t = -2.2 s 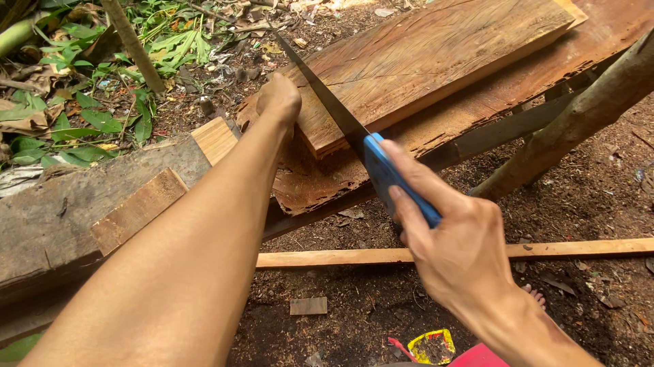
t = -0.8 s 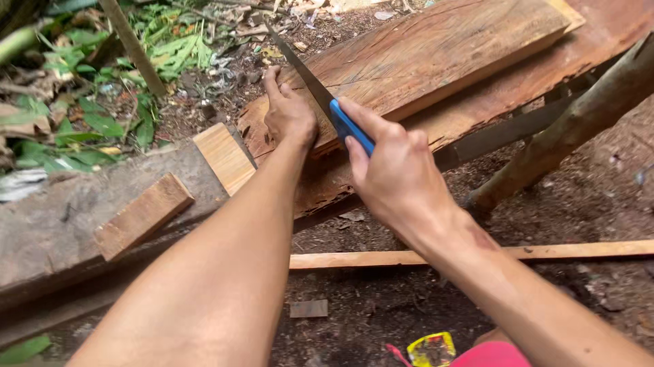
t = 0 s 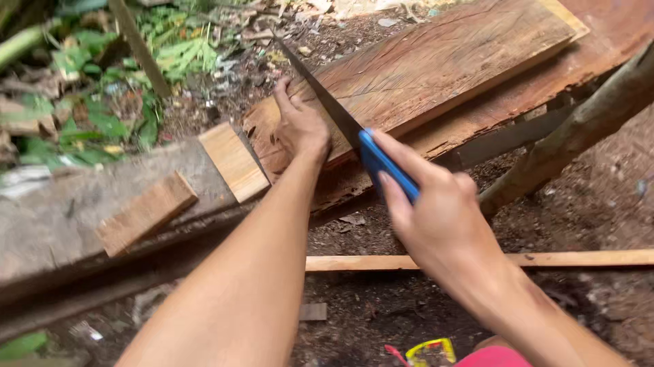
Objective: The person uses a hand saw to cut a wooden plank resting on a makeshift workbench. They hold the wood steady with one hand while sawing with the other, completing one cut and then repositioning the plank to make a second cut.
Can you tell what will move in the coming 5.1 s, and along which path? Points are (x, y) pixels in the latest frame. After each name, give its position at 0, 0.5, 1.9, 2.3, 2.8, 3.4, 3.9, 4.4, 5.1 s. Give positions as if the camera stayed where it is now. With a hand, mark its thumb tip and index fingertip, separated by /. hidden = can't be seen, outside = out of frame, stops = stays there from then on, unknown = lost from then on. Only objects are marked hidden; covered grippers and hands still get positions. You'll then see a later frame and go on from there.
hand saw with blue handle: (355, 135) (334, 117) (344, 139) (363, 162) (382, 197) (393, 201) (342, 144) (343, 142) (346, 150)
thick brown wooden plank: (434, 69) (427, 70) (417, 67) (416, 71) (411, 75) (425, 78) (423, 83) (421, 77) (419, 79)
left hand: (291, 98)/(286, 78) (290, 105)/(281, 86) (281, 103)/(276, 84) (284, 104)/(279, 85) (285, 106)/(280, 88) (288, 102)/(284, 83) (290, 114)/(285, 95) (289, 112)/(281, 92) (283, 111)/(273, 101)
right hand: (391, 188)/(385, 140) (355, 148)/(349, 100) (383, 188)/(380, 144) (404, 215)/(400, 166) (424, 240)/(419, 183) (429, 244)/(430, 182) (382, 179)/(376, 133) (376, 182)/(372, 135) (387, 186)/(386, 137)

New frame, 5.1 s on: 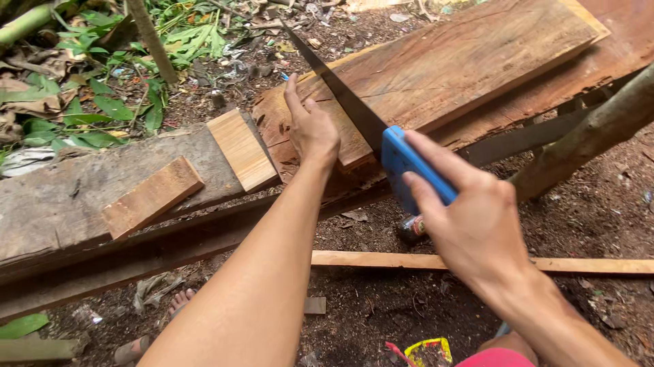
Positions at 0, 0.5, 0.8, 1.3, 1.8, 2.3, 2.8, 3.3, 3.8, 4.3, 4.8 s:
hand saw with blue handle: (375, 136) (490, 77) (508, 60) (489, 54) (311, 50) (148, 126) (117, 189) (110, 198) (323, 137) stops
thick brown wooden plank: (450, 73) (437, 79) (455, 81) (477, 71) (462, 68) (448, 65) (448, 64) (455, 69) (463, 75) (468, 87) (418, 94)
left hand: (305, 100)/(296, 89) (296, 93)/(302, 106) (305, 90)/(306, 102) (340, 67)/(319, 88) (286, 39)/(298, 55) (135, 135)/(150, 131) (111, 204)/(132, 200) (166, 175)/(178, 190) (285, 121)/(292, 125) (329, 96)/(330, 99) (312, 95)/(317, 96)
right hand: (410, 178)/(413, 128) (501, 124)/(547, 71) (516, 130)/(536, 70) (433, 137)/(454, 76) (338, 149)/(306, 107) (312, 129)/(301, 102) (322, 120)/(316, 104) (363, 121)/(357, 109) (402, 126)/(389, 101) (381, 143)/(367, 116) (369, 158)/(353, 128)

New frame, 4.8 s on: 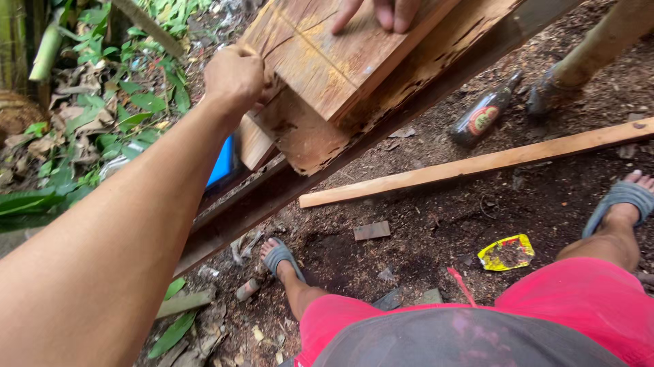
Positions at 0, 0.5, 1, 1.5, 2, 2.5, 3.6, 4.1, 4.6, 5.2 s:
hand saw with blue handle: (221, 163) (221, 163) (221, 163) (221, 163) (221, 163) (221, 163) (221, 163) (111, 224) (119, 214) (80, 270)
thick brown wooden plank: (358, 25) (364, 19) (385, 9) (438, 41) (410, 58) (338, 58) (317, 58) (313, 57) (316, 52) (299, 58)
left hand: (250, 66)/(260, 63) (234, 35)/(262, 39) (263, 4)/(276, 46) (300, 92)/(309, 136) (257, 6)/(285, 29) (253, 62)/(272, 57) (282, 116)/(320, 137) (183, 198)/(196, 186) (162, 208)/(166, 199) (96, 277)/(108, 263)
right hand: (319, 132)/(289, 103) (389, 52)/(352, 31) (453, 28)/(476, 24) outside/(473, 44) outside (356, 15)/outside (408, 52)/(382, 23) (328, 128)/(340, 131) (294, 93)/(306, 106) (282, 104)/(290, 120)

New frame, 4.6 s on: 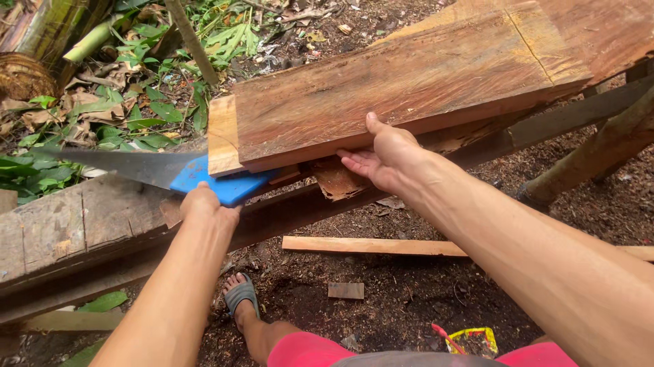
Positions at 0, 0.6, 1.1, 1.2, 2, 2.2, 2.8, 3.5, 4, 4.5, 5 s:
hand saw with blue handle: (174, 171) (123, 209) (209, 107) (248, 84) (620, 113) (616, 125) (610, 124) (572, 128) (569, 141) (569, 140) (557, 117)
thick brown wooden plank: (399, 87) (391, 85) (399, 78) (399, 78) (413, 93) (417, 94) (416, 99) (384, 102) (382, 106) (377, 110) (346, 103)
left hand: (202, 182)/(207, 175) (123, 224)/(136, 216) (222, 126)/(236, 115) (266, 103)/(279, 105) (393, 151)/(404, 59) (395, 149)/(409, 59) (436, 133)/(462, 51) (397, 135)/(416, 56) (395, 140)/(416, 57) (394, 142)/(420, 57) (355, 141)/(377, 50)
right hand: (371, 112)/(369, 129) (361, 116)/(355, 134) (299, 166)/(279, 103) (329, 144)/(309, 89) outside outside outside/(644, 162) (648, 169)/(615, 169) (642, 179)/(613, 183) (643, 179)/(612, 179) (645, 157)/(606, 166)

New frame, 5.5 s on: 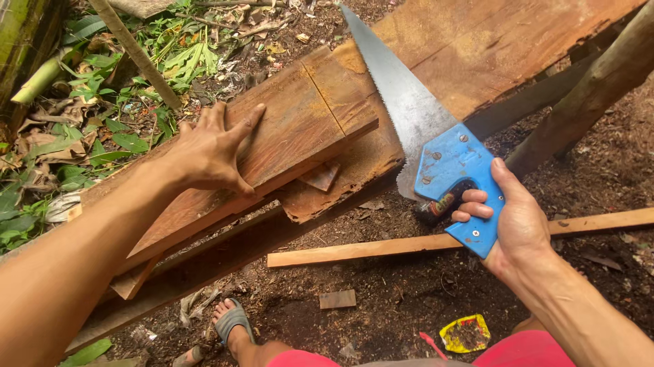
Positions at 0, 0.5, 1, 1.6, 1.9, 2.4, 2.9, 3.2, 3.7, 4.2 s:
hand saw with blue handle: (429, 138) (418, 129) (427, 134) (416, 129) (399, 109) (391, 107) (392, 131) (392, 139) (406, 160) (379, 134)
thick brown wooden plank: (225, 163) (229, 159) (242, 147) (244, 146) (241, 148) (241, 144) (234, 150) (235, 147) (231, 142) (223, 150)
left hand: (256, 200)/(261, 108) (288, 86)/(280, 86) (297, 78)/(289, 85) (297, 79)/(294, 81) (295, 81)/(295, 79) (314, 75)/(300, 67) (316, 74)/(305, 77) (316, 70)/(303, 73) (303, 68)/(286, 72) (302, 69)/(287, 71)
right hand: (498, 160)/(481, 173) (485, 152)/(463, 165) (493, 163)/(472, 174) (485, 161)/(464, 173) (446, 135)/(432, 148) (439, 131)/(425, 124) (442, 155)/(427, 145) (443, 158)/(426, 151) (469, 186)/(449, 175) (435, 156)/(423, 154)

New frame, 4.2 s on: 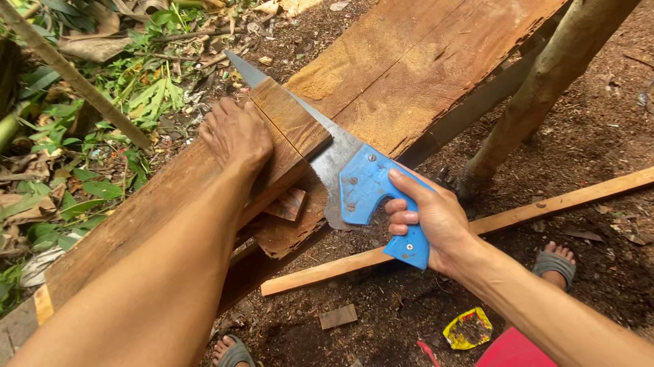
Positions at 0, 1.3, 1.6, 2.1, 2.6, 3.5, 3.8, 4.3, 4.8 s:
hand saw with blue handle: (337, 163) (346, 173) (355, 183) (378, 209) (370, 201) (335, 156) (385, 203) (355, 182) (342, 169)
right hand: (397, 178)/(386, 176) (410, 198)/(398, 191) (412, 203)/(400, 198) (441, 225)/(424, 221) (431, 214)/(413, 210) (393, 171)/(387, 175) (447, 214)/(428, 213) (416, 193)/(404, 195) (403, 187)/(395, 189)

